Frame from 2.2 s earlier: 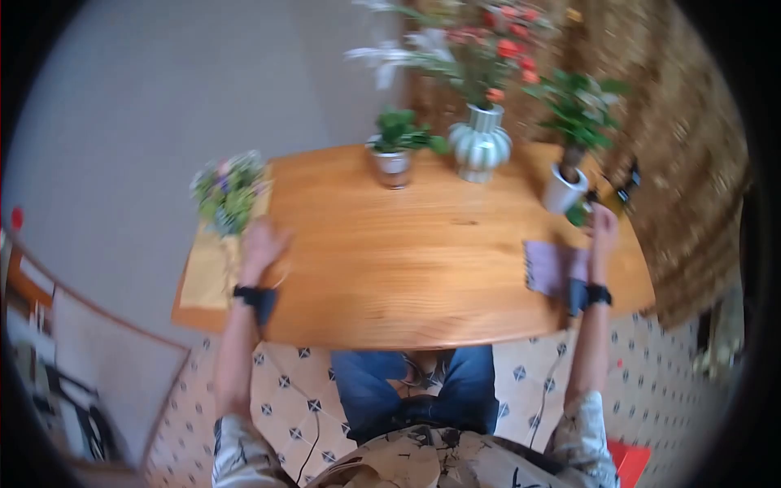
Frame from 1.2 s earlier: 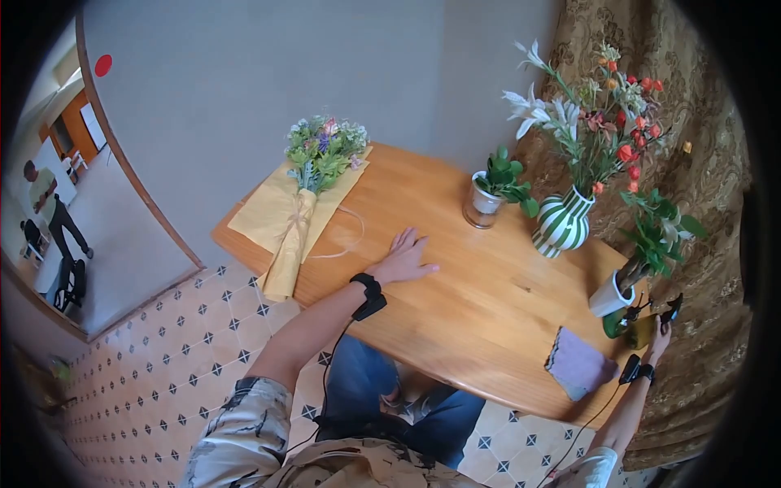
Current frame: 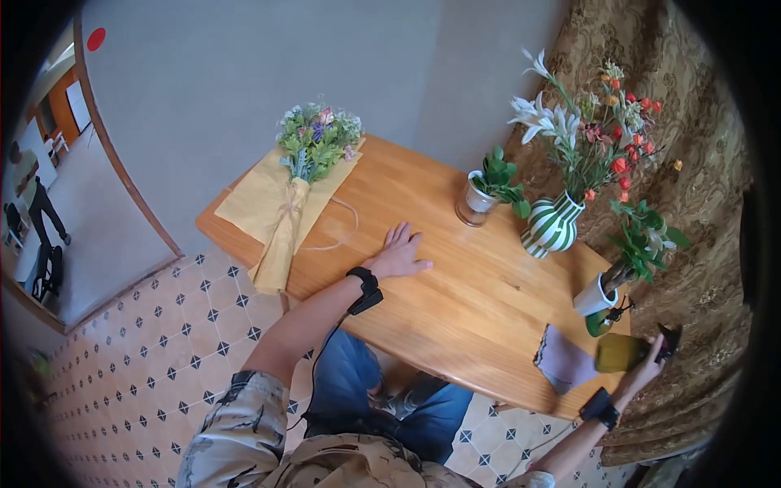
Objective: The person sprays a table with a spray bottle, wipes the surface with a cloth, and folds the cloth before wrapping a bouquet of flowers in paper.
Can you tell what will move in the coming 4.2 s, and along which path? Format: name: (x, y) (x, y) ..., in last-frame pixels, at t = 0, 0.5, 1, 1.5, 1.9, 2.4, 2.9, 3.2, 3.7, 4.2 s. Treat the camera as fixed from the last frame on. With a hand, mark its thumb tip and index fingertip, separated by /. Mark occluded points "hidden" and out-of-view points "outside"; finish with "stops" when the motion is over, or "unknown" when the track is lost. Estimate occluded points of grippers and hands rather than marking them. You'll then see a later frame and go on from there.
yellow-green spray bottle: (625, 353) (501, 287) (526, 283) (540, 282) (508, 272) (490, 258) (513, 274) (582, 321) (638, 360) (625, 334)
right hand: (661, 337)/(654, 335) (524, 246)/(528, 239) (554, 240)/(556, 241) (573, 241)/(570, 243) (528, 221)/(530, 221) (510, 206)/(511, 208) (538, 225)/(538, 226) (614, 292)/(614, 287) (670, 340)/(667, 344) (648, 306)/(648, 313)

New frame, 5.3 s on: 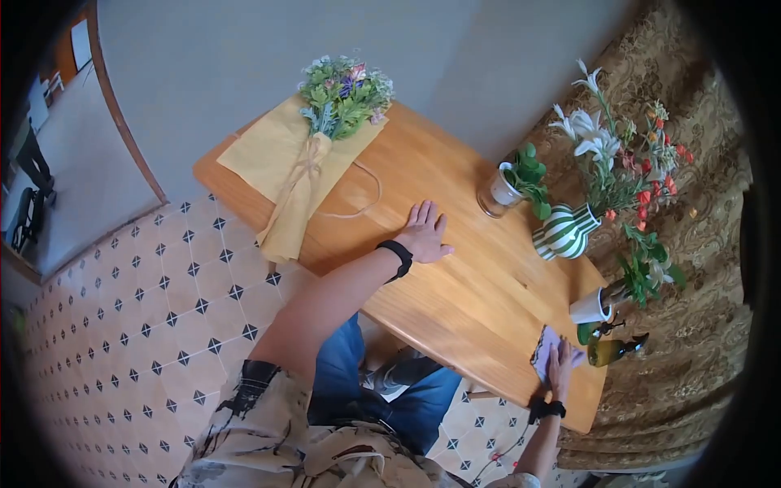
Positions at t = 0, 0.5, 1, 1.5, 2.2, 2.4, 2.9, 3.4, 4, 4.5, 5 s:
purple and grey cloth: (549, 353) (490, 288) (500, 285) (498, 285) (423, 223) (442, 265) (449, 234) (446, 243) (446, 235) (452, 246) (492, 243)
left hand: (451, 247)/(440, 214) (451, 247)/(440, 213) (492, 288)/(493, 242) (490, 309)/(502, 281) (431, 240)/(436, 214) (442, 282)/(465, 261) (461, 249)/(464, 227) (456, 265)/(461, 237) (458, 252)/(461, 228) (450, 246)/(457, 238) (513, 195)/(515, 195)
right hand: (551, 347)/(564, 337) (511, 256)/(522, 237) (539, 258)/(535, 252) stops

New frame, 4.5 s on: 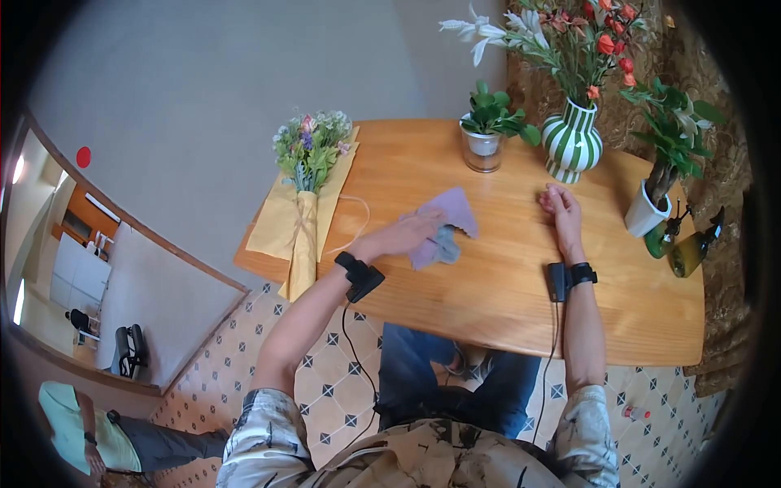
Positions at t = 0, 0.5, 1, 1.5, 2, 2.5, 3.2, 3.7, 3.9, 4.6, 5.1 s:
purple and grey cloth: (439, 227) (444, 211) (488, 209) (497, 215) (482, 254) (489, 255) (502, 260) (505, 256) (506, 253) (503, 242) (529, 228)
left hand: (434, 228)/(445, 216) (430, 155)/(450, 149) (440, 133)/(468, 130) (412, 144)/(441, 154) (428, 209)/(430, 200) (467, 231)/(468, 218) (508, 268)/(515, 256) (500, 275)/(511, 247) (502, 273)/(512, 240) (468, 255)/(470, 246) (466, 239)/(471, 243)
right hand: (552, 189)/(546, 187) (543, 194)/(542, 182) (528, 204)/(520, 192) (571, 193)/(559, 177) (536, 237)/(535, 215) (545, 229)/(542, 208) (507, 300)/(509, 292) (508, 290)/(514, 275) (506, 285)/(513, 271) (528, 234)/(538, 230) (581, 170)/(587, 167)

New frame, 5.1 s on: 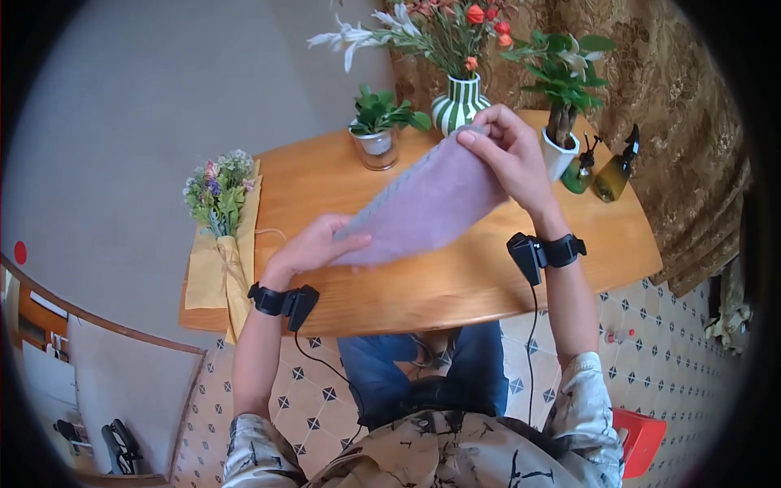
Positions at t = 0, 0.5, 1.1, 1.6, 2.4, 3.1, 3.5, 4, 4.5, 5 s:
purple and grey cloth: (427, 205) (412, 253) (414, 249) (409, 257) (397, 254) (436, 246) (436, 248) (451, 233) (452, 220) (466, 204)
left hand: (372, 234)/(380, 238) (352, 258)/(353, 263) (343, 261)/(342, 263) (337, 268)/(336, 263) (370, 275)/(366, 241) (398, 280)/(398, 244) (433, 272)/(437, 233) (446, 266)/(443, 223) (469, 245)/(456, 206) (436, 197)/(439, 183)
right hand: (462, 135)/(468, 131) (459, 240)/(469, 227) (486, 259)/(489, 249) (496, 290)/(491, 274) (434, 298)/(425, 262) (487, 227)/(482, 210) (468, 220)/(453, 203) (492, 233)/(488, 208) (494, 216)/(481, 201) (493, 191)/(481, 176)

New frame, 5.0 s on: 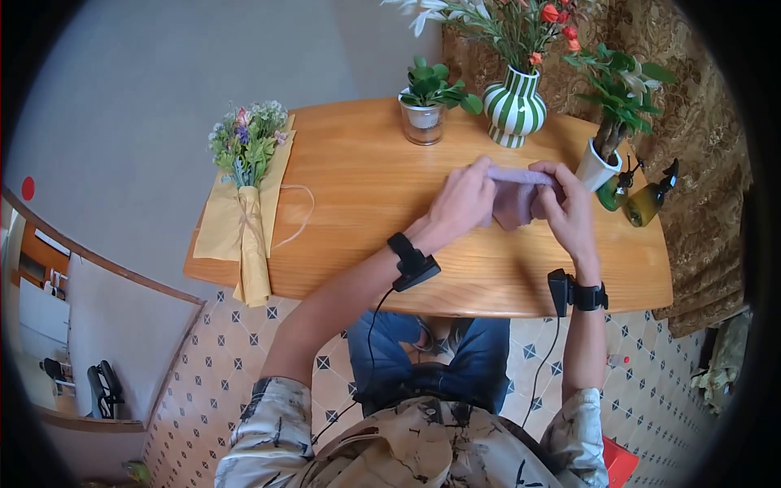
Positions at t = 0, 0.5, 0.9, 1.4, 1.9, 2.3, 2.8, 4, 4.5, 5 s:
purple and grey cloth: (515, 196) (442, 188) (435, 196) (422, 225) (429, 223) (398, 194) (356, 155) (362, 154) (399, 200) (445, 206)
left hand: (485, 183)/(489, 169) (437, 153)/(454, 145) (406, 171)/(420, 167) (392, 194)/(388, 183) (450, 236)/(458, 201) (415, 186)/(414, 160) (367, 138)/(351, 127) (378, 143)/(374, 130) (417, 199)/(413, 173) (465, 205)/(471, 178)
right hand: (545, 189)/(536, 172) (477, 199)/(485, 158) (479, 197)/(479, 182) (478, 204)/(478, 193) (517, 168)/(514, 165) stops

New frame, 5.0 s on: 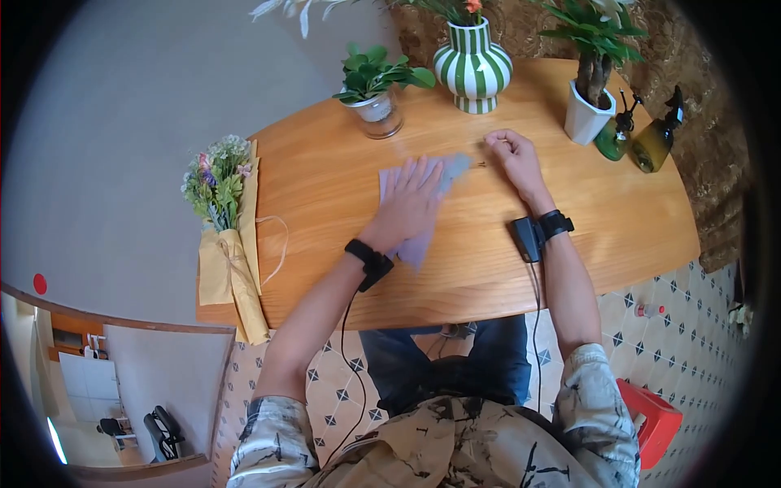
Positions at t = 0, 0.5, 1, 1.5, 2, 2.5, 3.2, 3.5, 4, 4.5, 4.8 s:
purple and grey cloth: (416, 204) (423, 189) (403, 232) (384, 223) (388, 173) (422, 221) (413, 229) (413, 233) (414, 230) (415, 241) (411, 247)
left hand: (438, 198)/(439, 165) (440, 194)/(444, 163) (372, 171)/(397, 165) (352, 159)/(371, 181) (327, 122)/(364, 124) (352, 199)/(366, 204) (382, 243)/(382, 207) (391, 233)/(377, 196) (394, 213)/(394, 200) (404, 246)/(413, 235) (402, 232)/(408, 218)
right hand: (490, 141)/(488, 142) (492, 139)/(490, 141) (491, 138)/(489, 140) (485, 145)/(483, 141) (433, 201)/(425, 169) (490, 170)/(496, 165) (414, 194)/(414, 192) (414, 194)/(412, 196) (413, 191)/(411, 190) (404, 203)/(399, 193) (409, 205)/(397, 191)

